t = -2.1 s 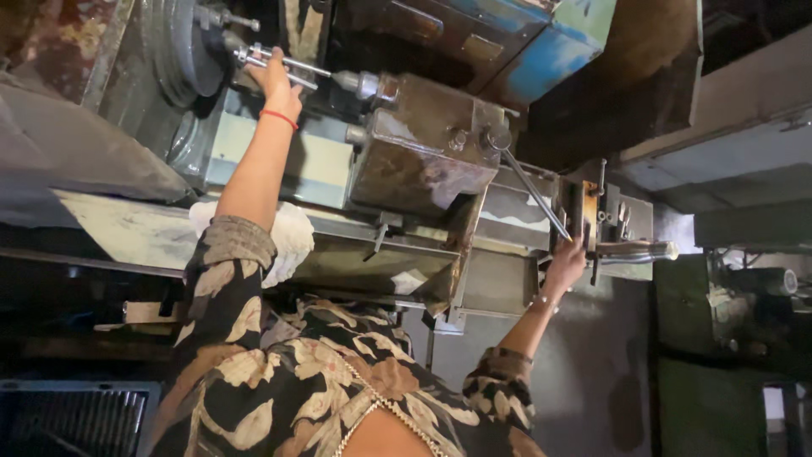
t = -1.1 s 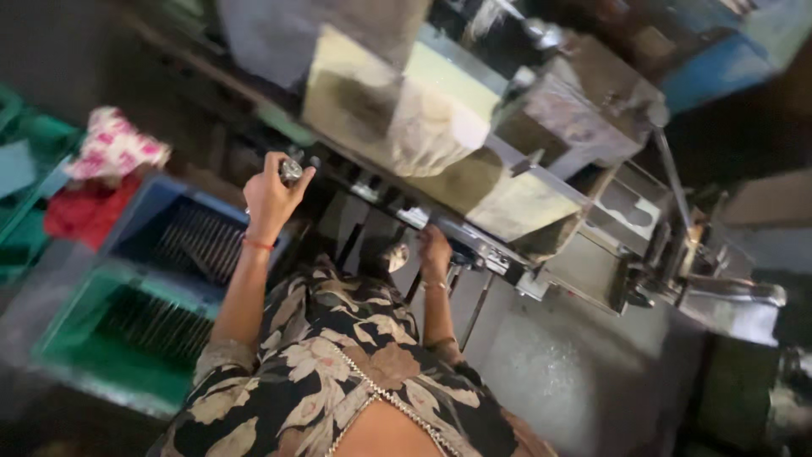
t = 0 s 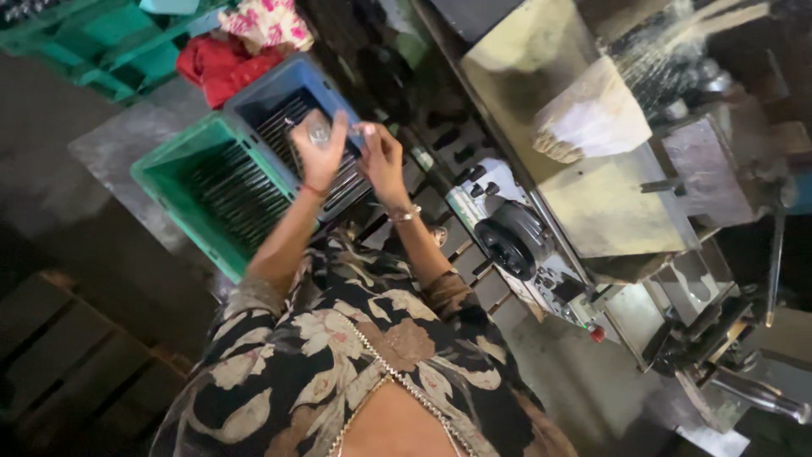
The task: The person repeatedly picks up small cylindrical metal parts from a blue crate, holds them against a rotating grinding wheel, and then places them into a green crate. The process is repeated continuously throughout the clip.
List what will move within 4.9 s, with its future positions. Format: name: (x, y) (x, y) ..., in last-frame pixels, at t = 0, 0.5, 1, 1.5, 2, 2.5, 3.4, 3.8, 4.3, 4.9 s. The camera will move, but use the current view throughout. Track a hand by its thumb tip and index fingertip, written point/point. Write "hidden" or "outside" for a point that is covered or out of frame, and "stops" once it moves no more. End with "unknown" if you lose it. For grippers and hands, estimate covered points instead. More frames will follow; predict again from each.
metal clamp ring with screw handle (lathe dog): (325, 132) (368, 90) (456, 196) (448, 208) (456, 208) (457, 219) (452, 208) (454, 206) (459, 208) (458, 213)
steel rod: (313, 137) (338, 138) hidden hidden hidden hidden hidden hidden hidden hidden
left hand: (341, 113)/(328, 137) (357, 130)/(349, 127) (305, 130)/(296, 126) (314, 125)/(313, 125) (309, 126)/(311, 126) (338, 91)/(331, 75) (361, 152)/(363, 143) (345, 172)/(305, 107) (319, 148)/(312, 126) (288, 93)/(291, 101)
right hand: (369, 119)/(353, 123) (396, 101)/(391, 97) (477, 205)/(472, 202) (461, 221)/(460, 219) (467, 219)/(468, 216) (468, 234)/(468, 232) (465, 219)/(466, 217) (465, 217)/(466, 215) (469, 222)/(470, 219) (469, 227)/(470, 226)

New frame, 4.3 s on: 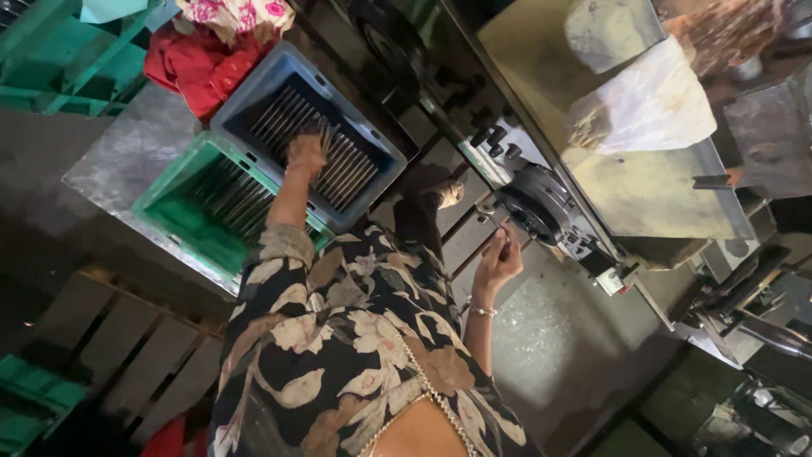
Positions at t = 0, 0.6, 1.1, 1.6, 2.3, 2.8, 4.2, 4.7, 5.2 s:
left hand: (334, 157)/(323, 132) (293, 105)/(297, 111) (289, 98)/(286, 82) (302, 102)/(300, 82) (354, 94)/(349, 87) (383, 190)/(397, 168) (295, 92)/(290, 77) (332, 70)/(328, 70) (312, 98)/(311, 101)
right hand: (500, 231)/(501, 225) (500, 234)/(500, 229) (499, 236)/(499, 231) (500, 234)/(500, 230) (493, 227)/(493, 221) (494, 215)/(494, 210) (498, 229)/(497, 224) (497, 223)/(497, 217) (496, 215)/(495, 212)

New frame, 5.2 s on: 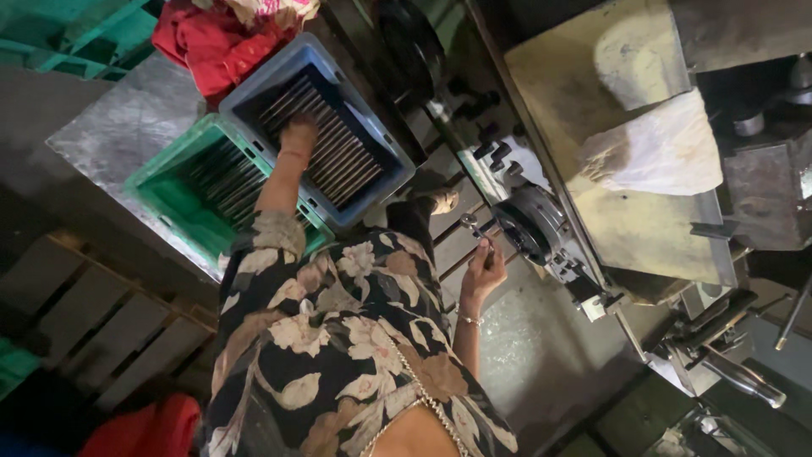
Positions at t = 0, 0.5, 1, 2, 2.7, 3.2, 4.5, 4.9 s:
metal clamp ring with screw handle (lathe dog): (472, 225) (475, 230) (480, 231) (483, 231) (485, 238) (483, 234) (470, 242) (477, 240)
left hand: (318, 98)/(317, 101) (361, 125)/(356, 122) (384, 174)/(394, 158) (365, 163)/(303, 94) (306, 93)/(302, 57) (328, 103)/(320, 71) (365, 117)/(360, 85) (381, 171)/(389, 125)
right hand: (486, 238)/(486, 234) (486, 244)/(487, 238) (493, 243)/(492, 238) (495, 245)/(494, 240) (497, 251)/(495, 246) (495, 250)/(494, 245) (482, 258)/(484, 252) (486, 253)/(488, 247)

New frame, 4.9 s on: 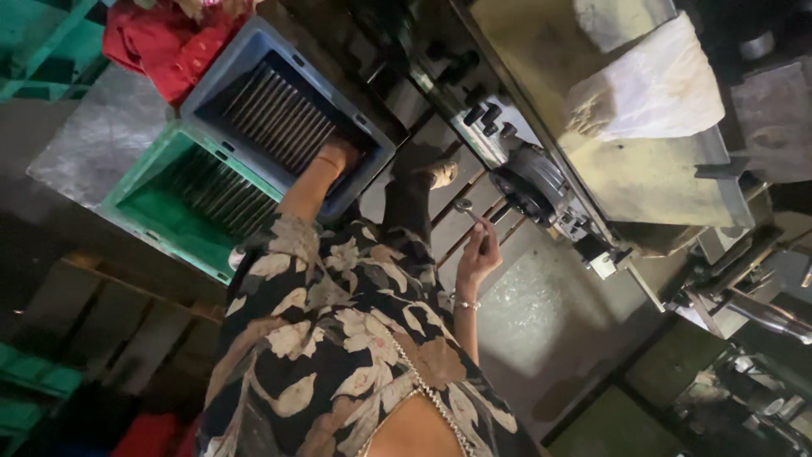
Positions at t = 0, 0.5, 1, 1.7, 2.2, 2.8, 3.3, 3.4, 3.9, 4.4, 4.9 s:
metal clamp ring with screw handle (lathe dog): (468, 208) (472, 205) (475, 208) (477, 203) (482, 207) (455, 188) (432, 175) (441, 166) (493, 241) (503, 297) (498, 335)
steel rod: hidden hidden hidden hidden hidden (234, 184) (298, 138) (367, 142) (483, 252) (497, 303) (493, 334)
left hand: (360, 150)/(362, 101) (343, 146)/(341, 105) (357, 130)/(353, 107) (367, 148)/(371, 147) (346, 149)/(352, 126) (233, 188)/(219, 173) (310, 140)/(317, 140) (380, 143)/(377, 141) (499, 269)/(509, 250) (510, 323)/(513, 301) (498, 350)/(505, 326)
right hand: (479, 221)/(481, 215) (484, 218)/(485, 213) (487, 223)/(489, 217) (491, 219)/(491, 212) (495, 225)/(495, 219) (469, 205)/(470, 199) (452, 196)/(451, 186) (462, 191)/(461, 179) (511, 253)/(498, 245) (529, 312)/(508, 309) (518, 352)/(512, 341)

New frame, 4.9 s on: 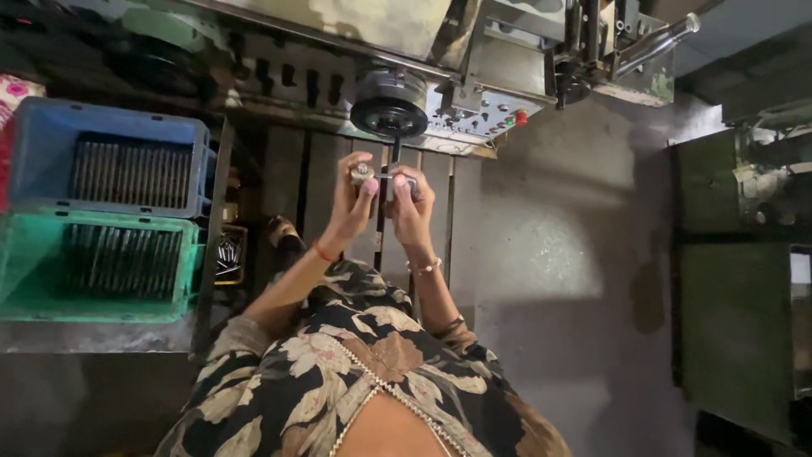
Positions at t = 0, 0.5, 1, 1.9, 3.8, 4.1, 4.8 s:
metal clamp ring with screw handle (lathe dog): (370, 174) (358, 223) (361, 144) (343, 111) outside outside outside
steel rod: (360, 173) (315, 185) (348, 142) (325, 136) (334, 4) outside outside
left hand: (375, 183)/(366, 160) (349, 208)/(356, 196) (376, 141)/(366, 137) (360, 112)/(352, 112) outside outside outside
right hand: (402, 176)/(394, 175) (376, 242)/(372, 246) (398, 159)/(395, 171) (357, 133)/(374, 121) (364, 35)/(389, 44) outside outside/(569, 11)

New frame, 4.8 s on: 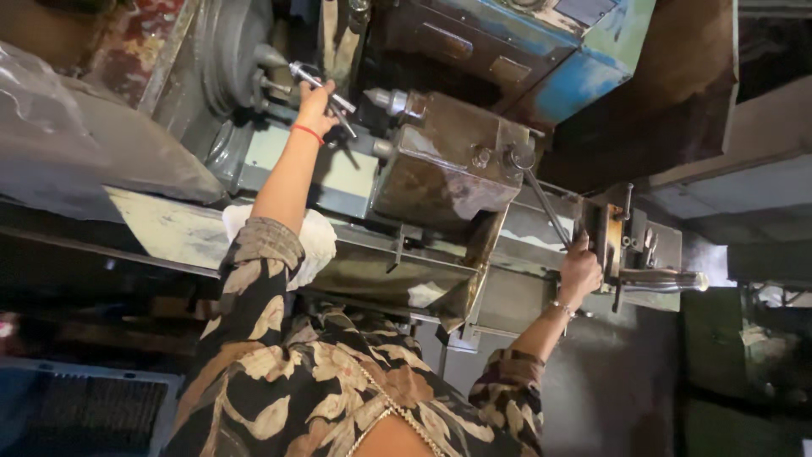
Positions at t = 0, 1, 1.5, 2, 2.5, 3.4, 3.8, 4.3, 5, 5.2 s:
metal clamp ring with screw handle (lathe dog): (302, 72) (277, 64) (271, 63) (271, 63) hidden hidden hidden hidden hidden hidden
metal clamp ring with screw handle (lathe dog): (299, 86) (288, 71) (293, 83) (129, 304) (13, 421) outside (5, 430) (81, 443) outside outside
steel rod: (337, 114) (315, 85) (308, 115) (114, 326) (43, 396) (45, 432) (105, 394) hidden hidden hidden
steel rod: (325, 89) (326, 79) (325, 69) (325, 69) (325, 69) hidden hidden hidden hidden hidden
left hand: (337, 75)/(323, 71) (320, 59)/(294, 55) (327, 96)/(325, 114) (177, 281)/(153, 286) (72, 347)/(81, 381) (80, 400)/(85, 395) (140, 380)/(142, 383) (107, 446)/(119, 443) outside outside
right hand: (585, 233)/(580, 255) (596, 238)/(593, 244) (458, 327)/(454, 341) (382, 298)/(384, 310) (101, 350)/(107, 364) (64, 403)/(66, 392) (137, 343)/(139, 332) (207, 358)/(205, 349) (231, 391)/(226, 383) (211, 401)/(205, 394)

